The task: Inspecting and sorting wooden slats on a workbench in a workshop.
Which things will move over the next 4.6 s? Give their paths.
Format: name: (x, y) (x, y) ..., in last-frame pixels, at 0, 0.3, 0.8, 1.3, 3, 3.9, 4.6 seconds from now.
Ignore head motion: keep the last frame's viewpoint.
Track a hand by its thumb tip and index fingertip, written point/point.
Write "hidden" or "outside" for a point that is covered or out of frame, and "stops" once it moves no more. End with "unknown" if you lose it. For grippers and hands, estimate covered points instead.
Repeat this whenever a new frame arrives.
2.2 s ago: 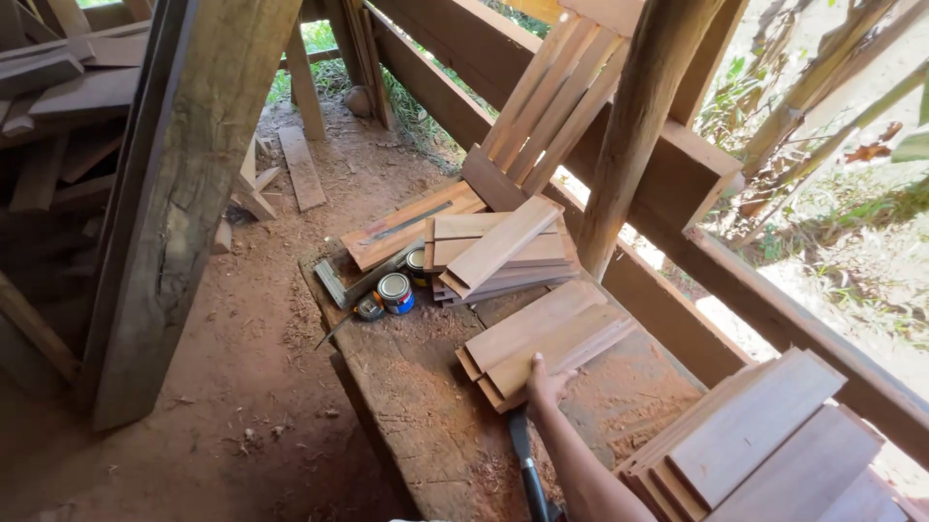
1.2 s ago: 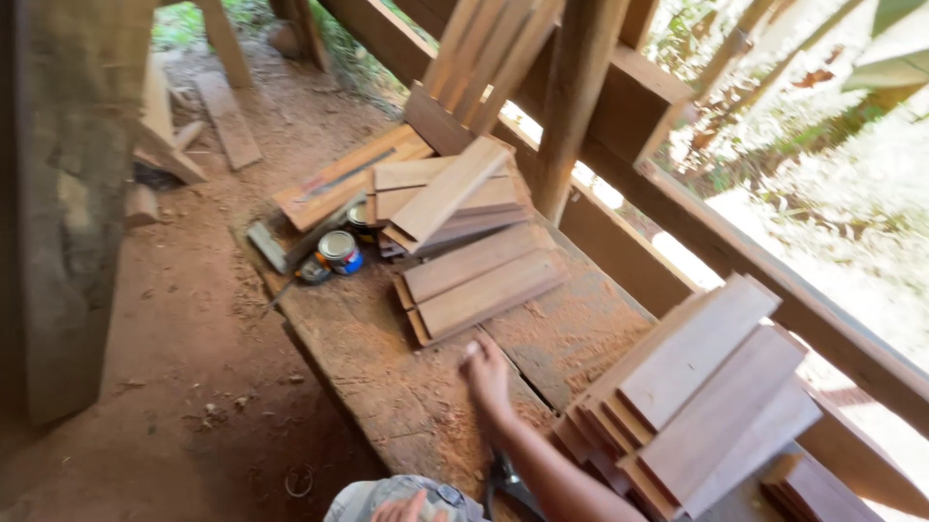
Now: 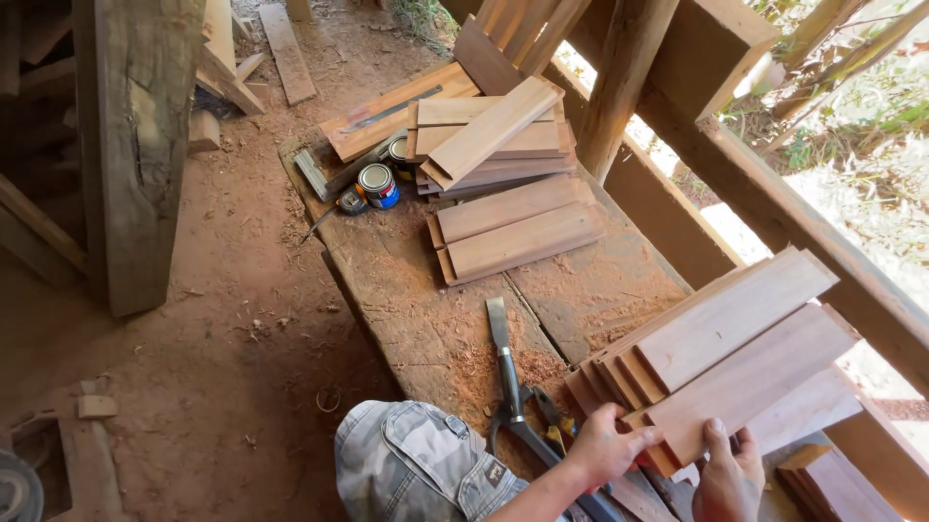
reddish wooden slats: (748, 384) (725, 425) (724, 511) (680, 447) (485, 206) stops
pale wooden slats: (733, 319) (733, 319) (733, 319) (733, 319) (733, 319) (708, 319) (636, 381)
left hand: (656, 433)/(640, 423) (641, 497)/(620, 475) outside (534, 519)/(534, 510) (413, 440)/(392, 430) (640, 396)/(606, 339) (557, 457)/(560, 445)
right hand: (720, 425)/(724, 418) (726, 446)/(705, 432) (779, 519)/(712, 486) (718, 482)/(672, 448) (454, 257)/(451, 264) (709, 368)/(722, 352) (675, 389)/(643, 383)

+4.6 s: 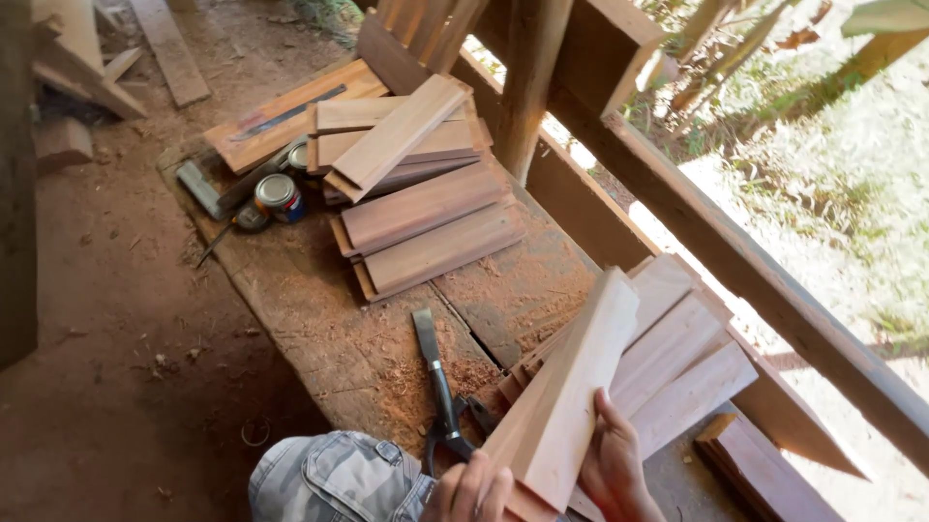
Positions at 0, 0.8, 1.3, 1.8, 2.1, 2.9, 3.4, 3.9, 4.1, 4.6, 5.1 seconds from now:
pale wooden slats: (569, 394) (495, 417) (475, 425) (472, 304) (463, 269) (412, 253) stops
pinkish streaked wooden slats: (663, 355) (663, 355) (663, 355) (663, 355) (663, 355) (663, 355) (663, 355) (609, 393) (578, 438) (552, 450) (458, 465)
right hand: (604, 396)/(575, 390) (507, 418)/(453, 405) (496, 410)/(434, 405) (473, 299)/(475, 304) (456, 260)/(463, 269) (400, 308)/(403, 310) (623, 403)/(647, 393) (592, 432)/(600, 423) (559, 469)/(555, 455) (563, 482)/(544, 444) (484, 484)/(438, 412)

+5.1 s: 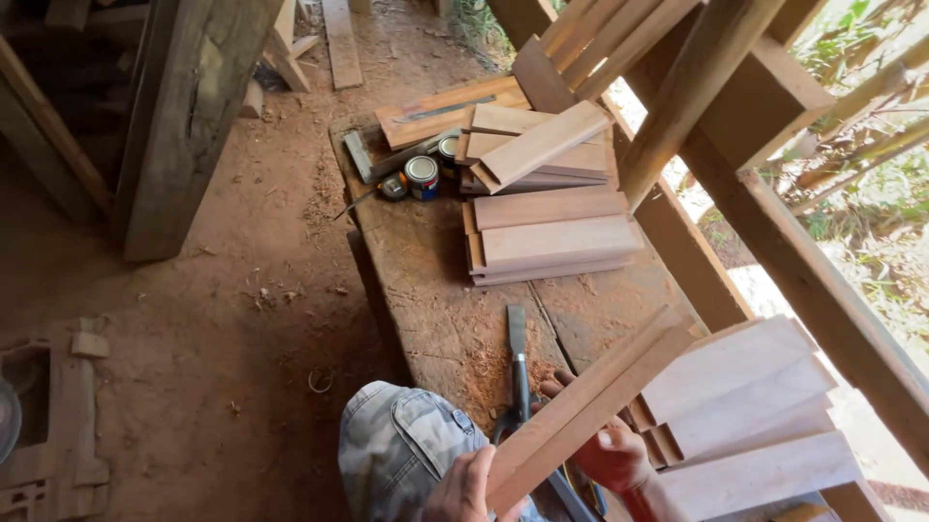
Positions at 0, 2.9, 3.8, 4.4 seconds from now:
pinkish streaked wooden slats: (588, 410) (552, 184) stops
pale wooden slats: (721, 367) (721, 367) (690, 362) (654, 398)
left hand: (520, 500)/(491, 447) (477, 467)/(455, 431) (607, 422)/(602, 350) (599, 456)/(579, 361)
right hand: (603, 440)/(558, 373) (580, 385)/(590, 397) (667, 392)/(661, 387) (671, 395)/(629, 389)

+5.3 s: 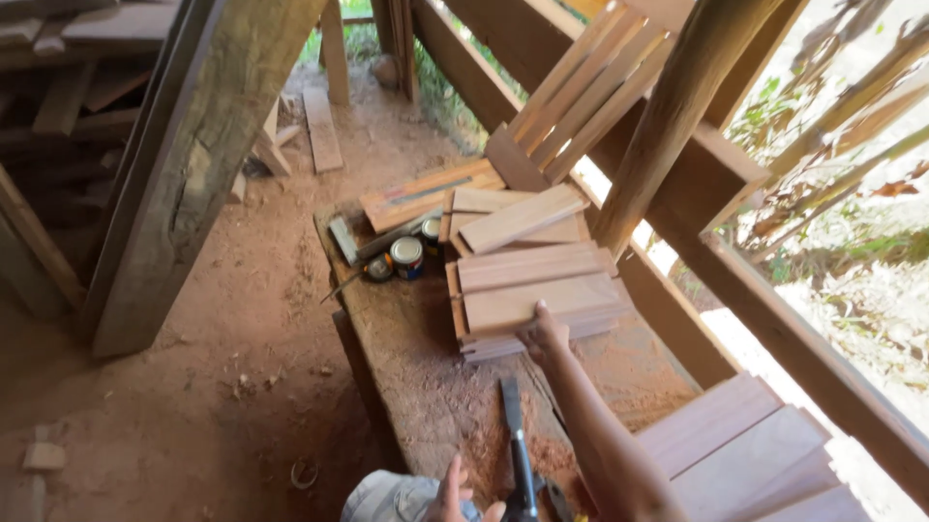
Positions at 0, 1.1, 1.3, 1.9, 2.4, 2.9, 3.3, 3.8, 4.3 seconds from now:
pale wooden slats: (540, 304) (537, 281) stops
pinkish wooden slats: (705, 422) (705, 422) (705, 422) (678, 390) (684, 397) (577, 348) (564, 337) (552, 330) (537, 333)
chisel with black handle: (517, 436) (555, 468) (566, 476) hidden hidden (591, 450) stops
left hand: (499, 510)/(451, 462) (499, 493)/(465, 448) (498, 499)/(467, 455) (605, 484)/(598, 407) (591, 468)/(599, 399) (491, 410)/(495, 356) (481, 394)/(484, 345) (482, 386)/(458, 351) (471, 388)/(451, 357)
right hand: (543, 304)/(543, 318) (566, 509)/(568, 468) outside/(582, 488) outside/(586, 498) outside/(583, 501) (560, 505)/(557, 484) (568, 521)/(564, 501) (624, 331)/(646, 321) (599, 343)/(602, 349)

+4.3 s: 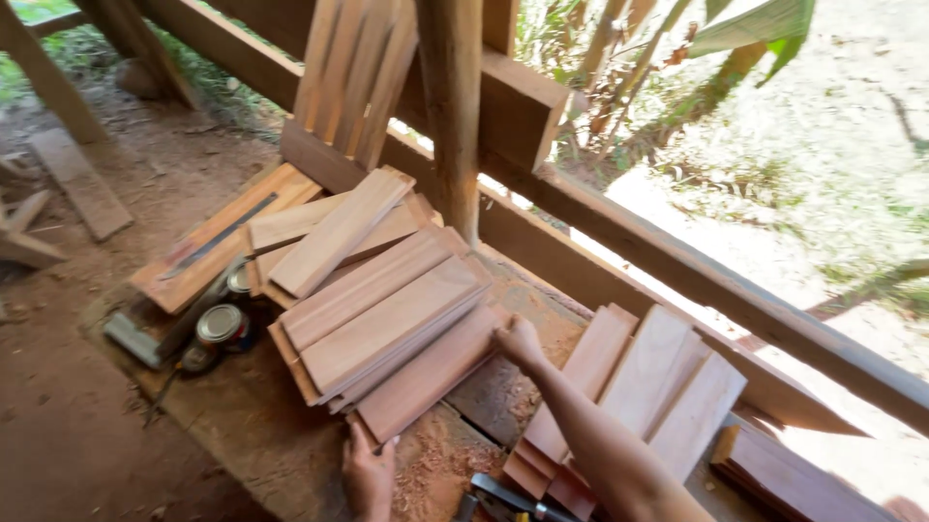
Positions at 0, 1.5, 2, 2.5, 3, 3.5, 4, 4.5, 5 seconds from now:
reddish wooden slats: (581, 377) (562, 385) (452, 356) (453, 356) (460, 405) (450, 401) (423, 366) (442, 383) (442, 383)
pale wooden slats: (644, 373) (644, 373) (644, 373) (644, 373) (644, 373) (644, 373) (644, 373) (633, 376) (625, 397)
left hand: (391, 441)/(354, 421) (537, 479)/(513, 432) (361, 455)/(329, 432) (399, 406)/(372, 398) (402, 462)/(364, 444) (407, 443)/(354, 429) (359, 412)/(342, 418) (502, 443)/(498, 433) (572, 464)/(567, 452)
right hand: (500, 330)/(506, 332) (571, 297)/(592, 297) (508, 309)/(527, 287) (522, 312)/(531, 284) (538, 345)/(545, 298) (525, 345)/(543, 293) (498, 314)/(504, 312) (664, 301)/(680, 302) (675, 333)/(685, 346)

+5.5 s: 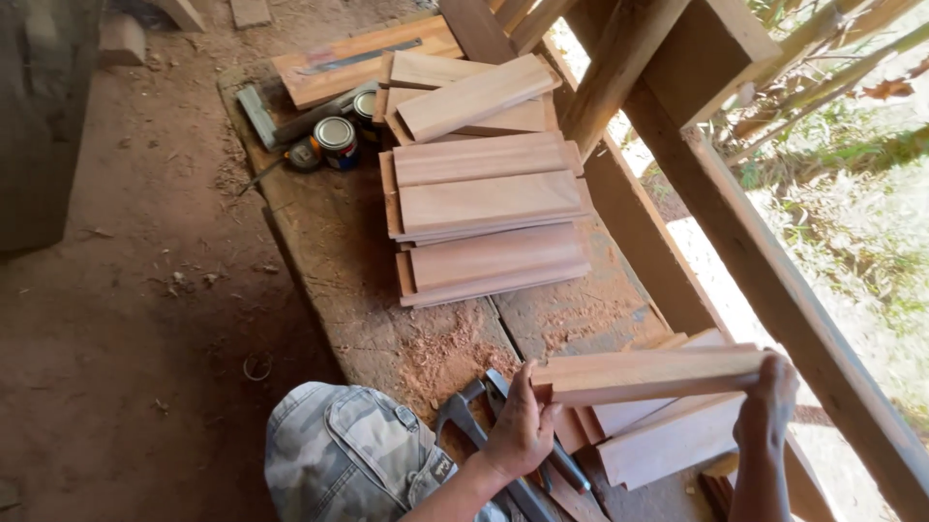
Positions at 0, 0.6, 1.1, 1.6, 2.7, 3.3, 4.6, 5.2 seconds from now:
pale wooden slats: (650, 374) (602, 399) (559, 393) (443, 367) (462, 351) (488, 259) (493, 233) (493, 233)
reddish wooden slats: (639, 415) (639, 415) (639, 415) (639, 415) (639, 415) (639, 415) (630, 361) (658, 316)
left hand: (555, 403)/(537, 358) (468, 403)/(443, 396) (477, 406)/(453, 406) (357, 362)/(327, 350) (364, 347)/(382, 341) (404, 266)/(385, 264) (535, 430)/(529, 385) (522, 402)/(521, 363)
right hand: (774, 360)/(762, 351) (697, 345)/(736, 367) (685, 336)/(660, 301) (510, 393)/(554, 345) (551, 336)/(575, 302) (583, 245)/(593, 241) (653, 322)/(684, 320) (648, 328)/(695, 291)

